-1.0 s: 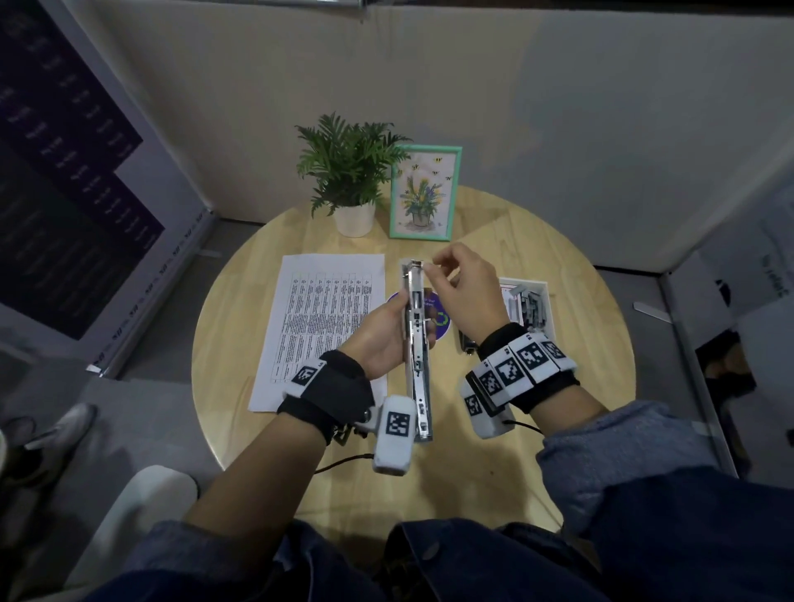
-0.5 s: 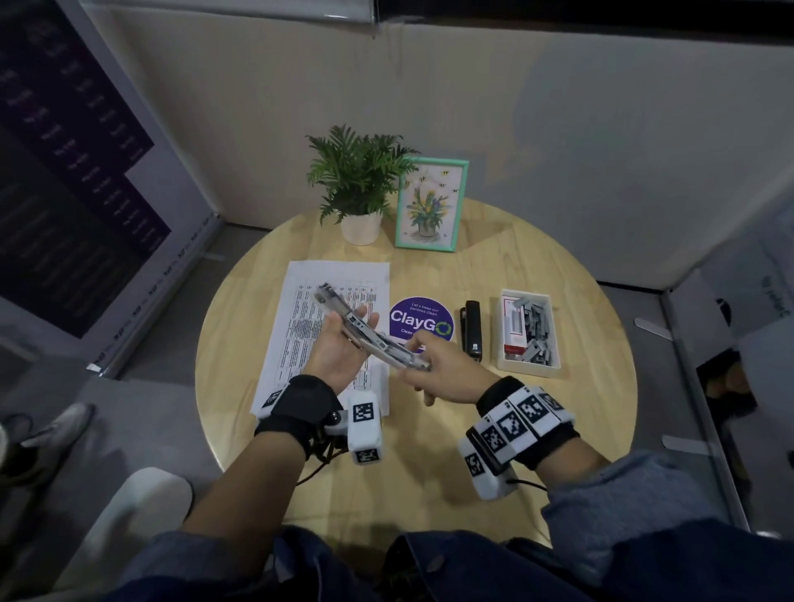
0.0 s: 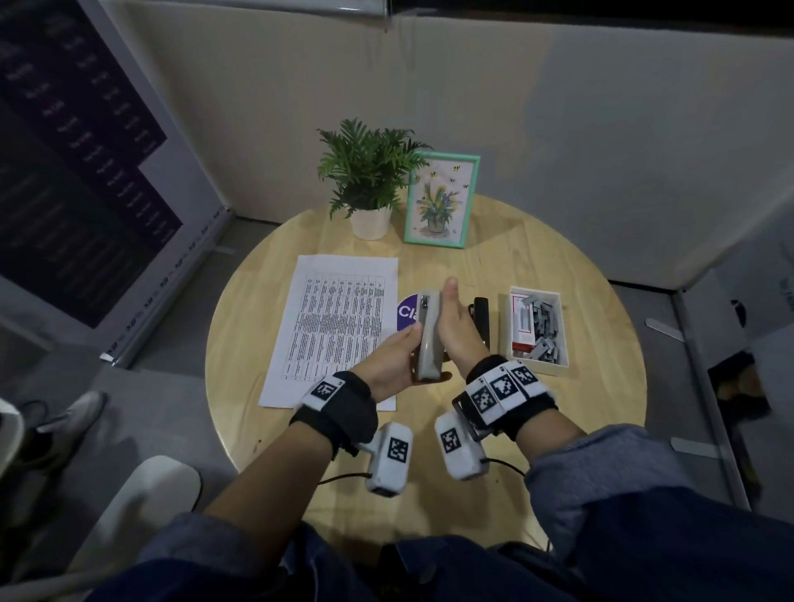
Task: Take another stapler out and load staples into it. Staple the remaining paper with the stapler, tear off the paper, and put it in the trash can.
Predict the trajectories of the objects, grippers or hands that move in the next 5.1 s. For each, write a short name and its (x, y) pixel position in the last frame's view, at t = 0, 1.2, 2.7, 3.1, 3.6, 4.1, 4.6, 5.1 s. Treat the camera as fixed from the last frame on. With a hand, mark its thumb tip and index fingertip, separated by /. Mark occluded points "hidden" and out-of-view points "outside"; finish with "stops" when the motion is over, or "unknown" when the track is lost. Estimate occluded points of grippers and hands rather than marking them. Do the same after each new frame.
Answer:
grey metal stapler: (429, 335) (388, 315) (466, 326) (459, 331) (454, 330) (465, 344) (456, 340) (449, 336)
printed white paper sheet: (334, 329) (326, 326) (381, 416) (374, 422) (379, 423) (340, 395) (307, 342) (335, 346)
left hand: (424, 323)/(450, 335) (305, 286)/(301, 289) (437, 287)/(410, 306) (445, 304)/(418, 325) (449, 304)/(414, 317) (386, 281)/(375, 300) (342, 253)/(332, 272) (354, 240)/(353, 238)
right hand: (444, 272)/(409, 307) (392, 264)/(376, 315) (465, 275)/(471, 330) (452, 280)/(447, 334) (457, 284)/(461, 330) (424, 316)/(443, 331) (433, 317)/(448, 316) (373, 276)/(392, 289)

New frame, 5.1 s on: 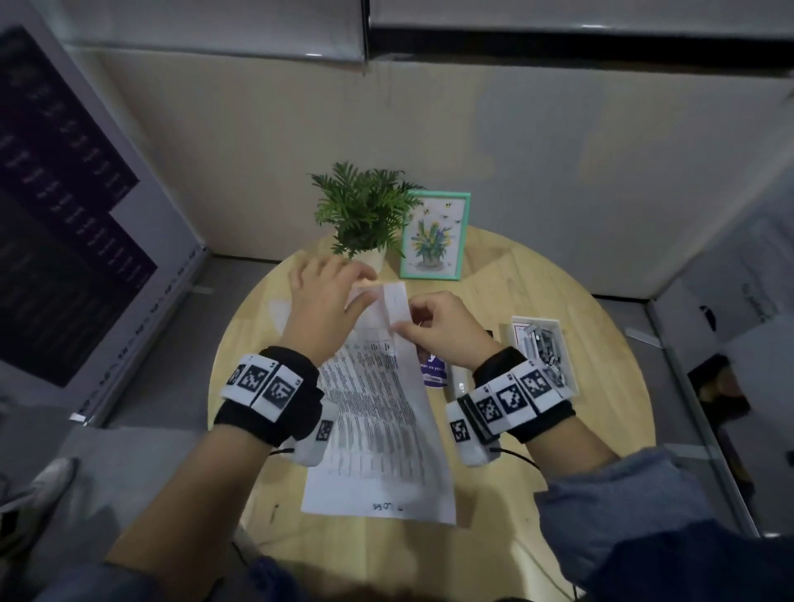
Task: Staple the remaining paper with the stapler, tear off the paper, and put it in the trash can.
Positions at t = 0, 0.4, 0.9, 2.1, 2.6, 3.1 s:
printed white paper sheet: (372, 407) (415, 346) (486, 411) (235, 361) (48, 363) (221, 421)
left hand: (373, 289)/(370, 286) (413, 275)/(427, 299) (464, 291)/(470, 304) (159, 341)/(155, 328) (12, 429)/(12, 408) (202, 452)/(219, 454)
right hand: (394, 324)/(414, 335) (439, 298)/(412, 261) (502, 251)/(515, 299) (308, 357)/(290, 363) (91, 423)/(70, 410) (224, 462)/(217, 444)

